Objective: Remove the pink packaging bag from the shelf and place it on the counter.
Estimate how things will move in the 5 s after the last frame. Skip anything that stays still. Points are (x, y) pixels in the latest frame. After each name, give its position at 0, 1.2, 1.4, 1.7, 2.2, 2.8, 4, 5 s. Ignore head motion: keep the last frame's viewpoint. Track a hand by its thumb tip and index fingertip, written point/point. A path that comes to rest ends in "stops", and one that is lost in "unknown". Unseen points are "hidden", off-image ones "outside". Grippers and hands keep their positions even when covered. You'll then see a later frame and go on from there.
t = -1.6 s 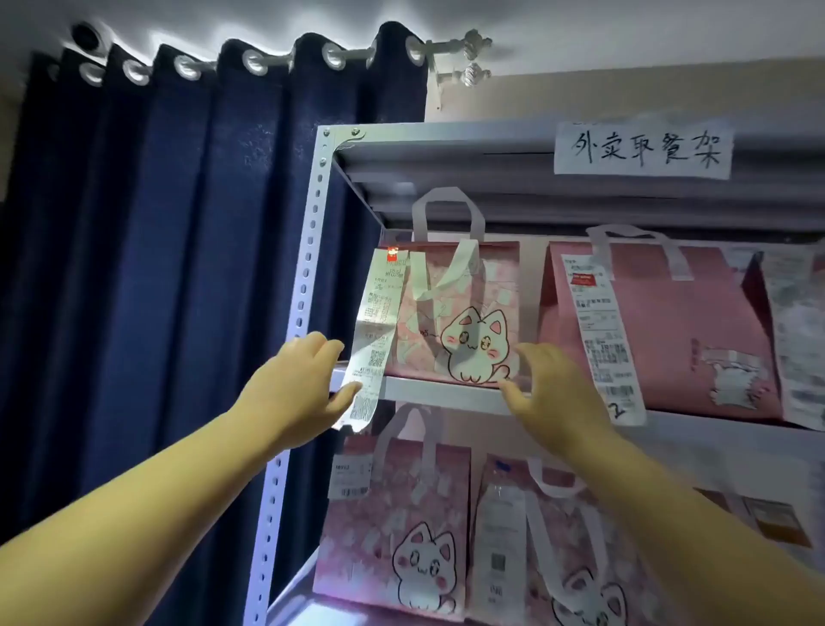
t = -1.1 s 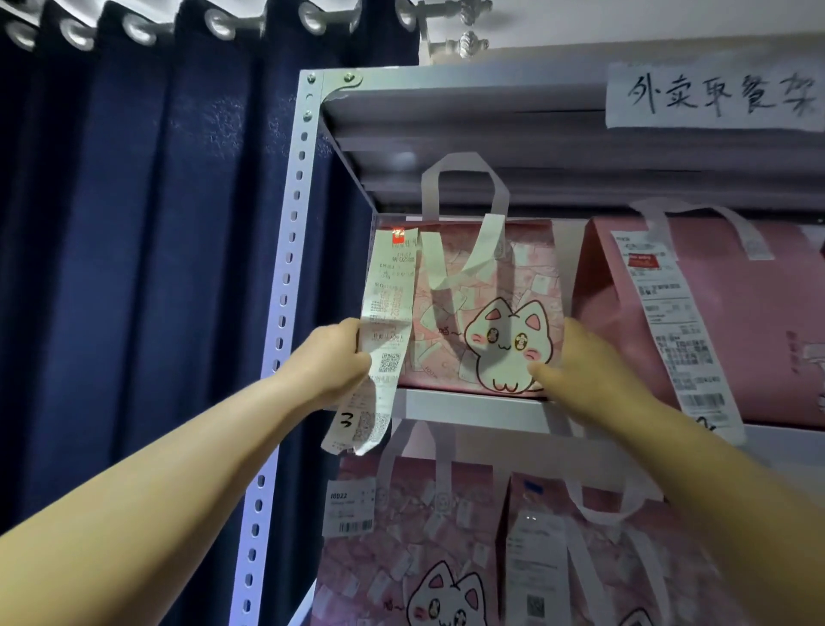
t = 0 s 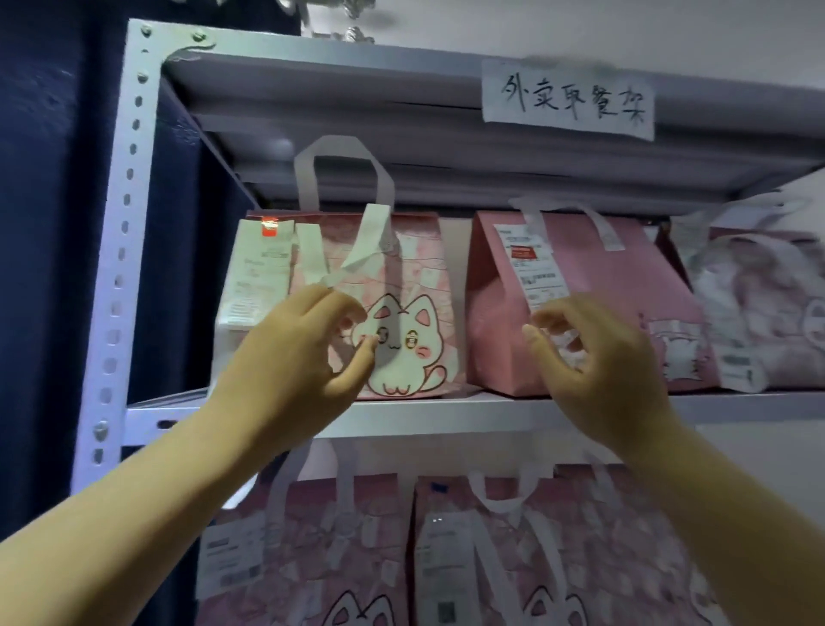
pink cat-print bag with receipt marked 1: (761, 310) (761, 310) (761, 310) (761, 310) (761, 310) outside outside hidden
left hand: (380, 337)/(366, 323) (511, 337)/(495, 341) (525, 338)/(504, 319) (634, 338)/(588, 331) (773, 343)/(717, 343) (752, 338)/(711, 337) outside/(791, 391) outside
right hand: (532, 325)/(534, 324) (671, 330)/(687, 311) (704, 317)/(715, 299) (722, 333)/(734, 339) outside outside outside outside

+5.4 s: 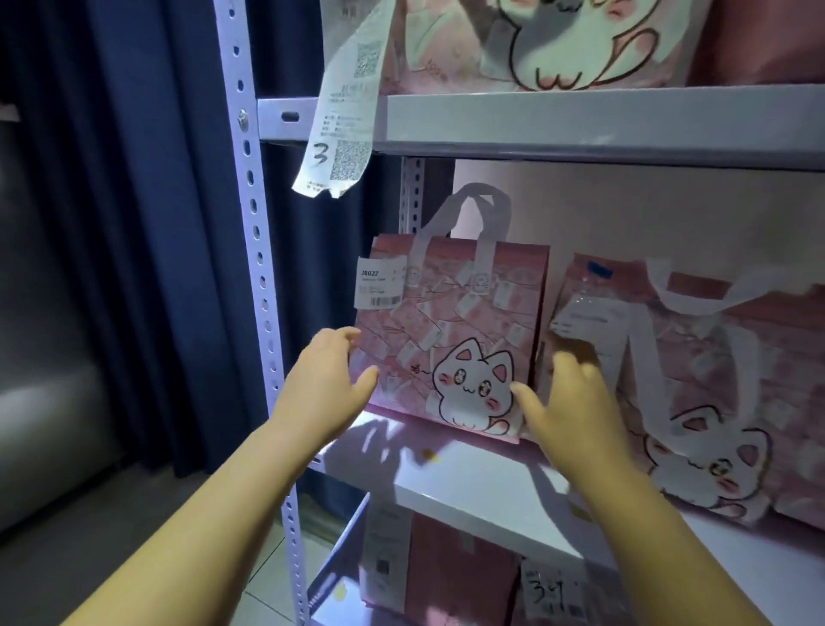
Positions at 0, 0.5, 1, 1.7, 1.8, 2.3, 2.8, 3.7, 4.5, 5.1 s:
pink cat-print bag with small JB022 label: (451, 336) (457, 336) (460, 339) (435, 329) stops
pink cat-print bag with 046 receipt: (677, 381) (677, 381) (677, 381) (677, 381) (677, 381) (661, 380) (664, 378) (647, 370) stops
pink cat-print bag with long receipt and orange tag: (802, 413) (802, 413) (802, 413) (802, 413) (802, 413) (802, 413) (802, 413) (802, 413) outside outside
left hand: (377, 364)/(364, 335) (383, 359)/(359, 344) (379, 353)/(356, 341) (501, 387)/(493, 351) (524, 389)/(511, 353) (554, 375)/(552, 327) (553, 372)/(560, 334) (804, 463)/(767, 431) outside outside
right hand: (518, 381)/(543, 380) (516, 378)/(543, 323) (522, 375)/(536, 370) (653, 437)/(684, 407) (692, 449)/(729, 414) (781, 467)/(812, 406) (795, 460)/(803, 406) outside outside outside

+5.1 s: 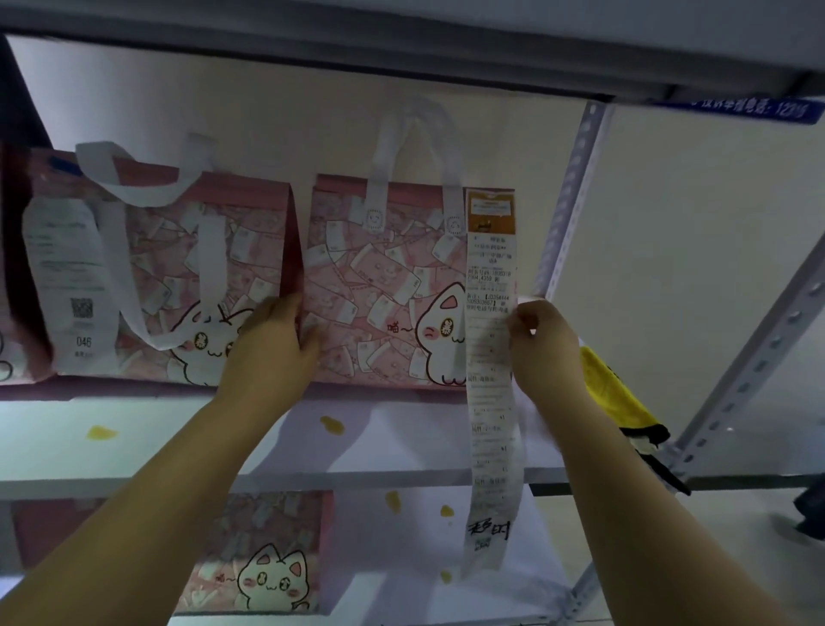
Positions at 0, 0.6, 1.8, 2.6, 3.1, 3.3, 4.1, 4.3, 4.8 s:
pink cat-print bag with long receipt and orange tag: (406, 284) (421, 296) hidden hidden outside outside outside outside outside
left hand: (316, 323)/(303, 296) (294, 338)/(291, 293) unknown
right hand: (516, 311)/(507, 316) (585, 340)/(574, 334) unknown

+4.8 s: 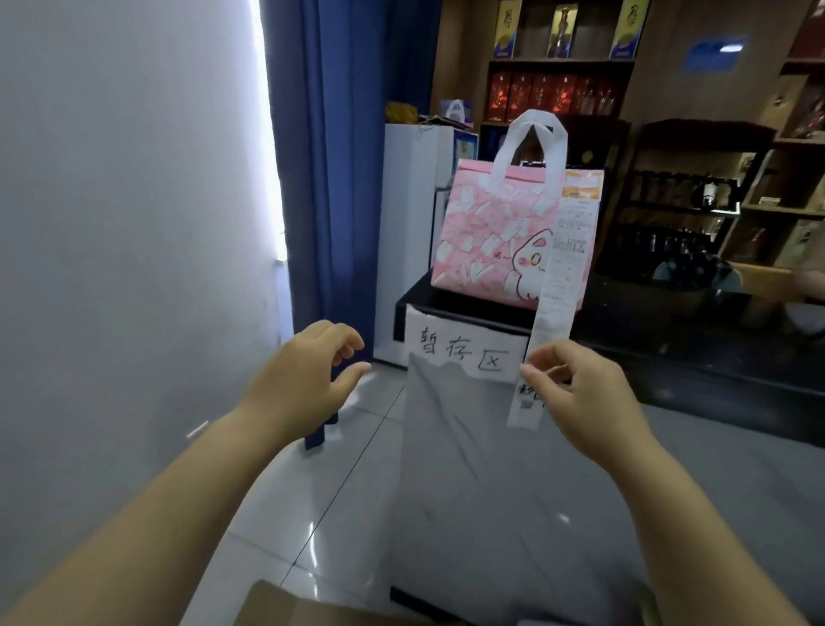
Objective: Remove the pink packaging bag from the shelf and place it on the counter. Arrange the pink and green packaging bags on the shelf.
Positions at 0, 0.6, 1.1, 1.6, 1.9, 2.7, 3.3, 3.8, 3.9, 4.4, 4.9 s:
left hand: (369, 361)/(363, 344) outside unknown
right hand: (524, 365)/(528, 365) outside unknown

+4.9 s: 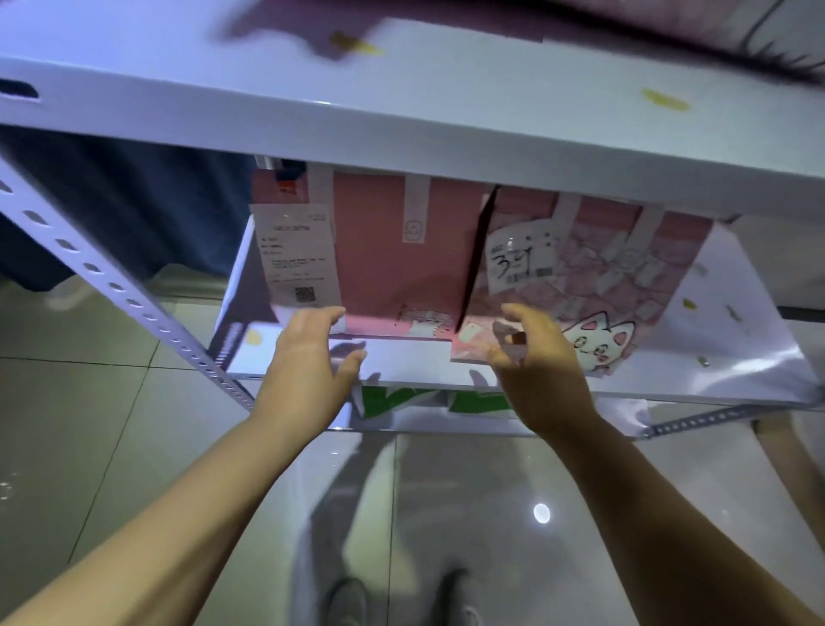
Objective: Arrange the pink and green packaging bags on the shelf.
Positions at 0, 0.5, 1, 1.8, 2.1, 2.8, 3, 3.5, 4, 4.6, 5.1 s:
pink cat-print bag with label marked 39: (586, 278) (554, 285) (536, 275) (556, 254) stops
green pizza bag with receipt marked 14: (397, 401) (397, 401) (397, 401) (397, 401) (397, 401) (402, 368) (402, 364) (394, 371) (398, 386) stops
green pizza bag with small barcode label: (480, 403) (480, 403) (480, 403) (480, 403) (480, 403) (480, 403) (480, 403) (480, 403) (480, 403) (501, 382) (505, 391)
left hand: (358, 347)/(340, 305) (490, 347)/(461, 301) (508, 348)/(481, 306) (452, 459)/(440, 424) (405, 451)/(394, 422) (380, 423)/(362, 399) (380, 420)/(362, 396) (366, 417)/(344, 395) (422, 435)/(416, 413) (469, 429)/(457, 397) (471, 429)/(460, 398)
right hand: (492, 343)/(500, 305) (621, 357)/(659, 321) (629, 351)/(651, 308) (529, 445)/(544, 415) (456, 444)/(468, 419) (413, 414)/(436, 387) (411, 408)/(431, 393) (409, 415)/(432, 391) (467, 435)/(469, 422) (512, 429)/(537, 409) (513, 426)/(543, 402)

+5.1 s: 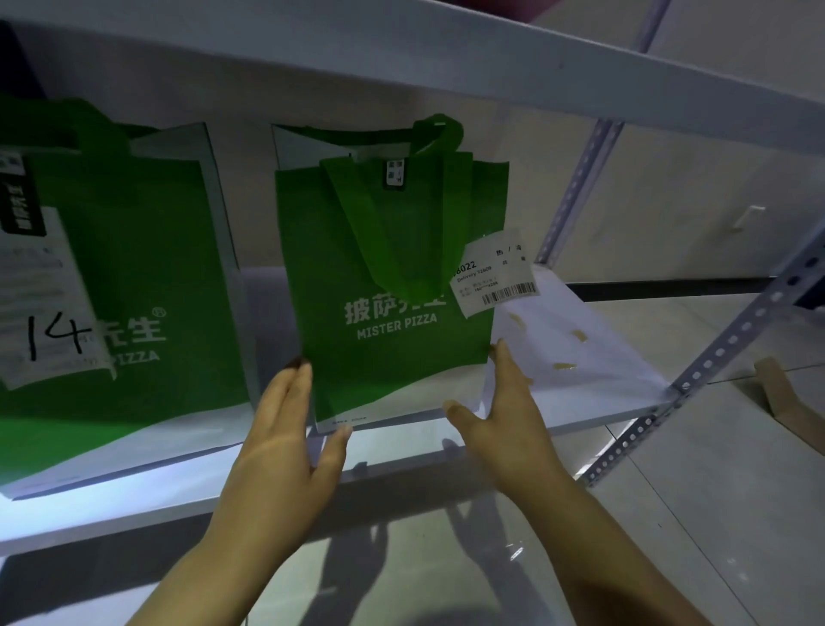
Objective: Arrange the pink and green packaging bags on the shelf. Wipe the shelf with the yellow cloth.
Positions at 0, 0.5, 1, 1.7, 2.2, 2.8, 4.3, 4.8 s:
green pizza bag with small barcode label: (393, 284) (410, 281) (410, 281) (410, 281) (410, 281) hidden hidden hidden
left hand: (346, 423)/(305, 354) (339, 425)/(308, 359) (350, 406)/(340, 365) unknown
right hand: (445, 398)/(490, 330) (458, 391)/(481, 348) (430, 397)/(425, 384) unknown

